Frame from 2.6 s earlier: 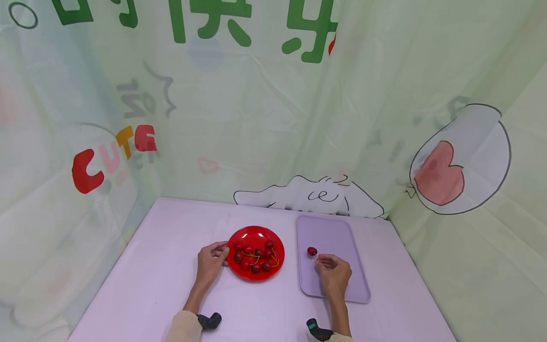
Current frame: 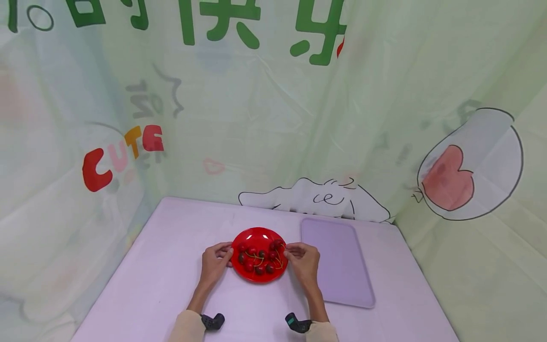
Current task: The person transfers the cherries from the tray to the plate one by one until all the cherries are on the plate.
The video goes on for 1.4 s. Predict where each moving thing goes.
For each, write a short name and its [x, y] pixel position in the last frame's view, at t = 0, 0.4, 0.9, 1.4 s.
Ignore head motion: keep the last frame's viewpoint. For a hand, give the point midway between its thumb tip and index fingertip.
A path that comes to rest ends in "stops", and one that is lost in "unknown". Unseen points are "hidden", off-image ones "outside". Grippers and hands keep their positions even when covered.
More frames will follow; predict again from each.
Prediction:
red cherry with stem: [278, 243] [274, 244] [268, 242] [265, 246]
right hand: [298, 248] [295, 247] [288, 246] [284, 247]

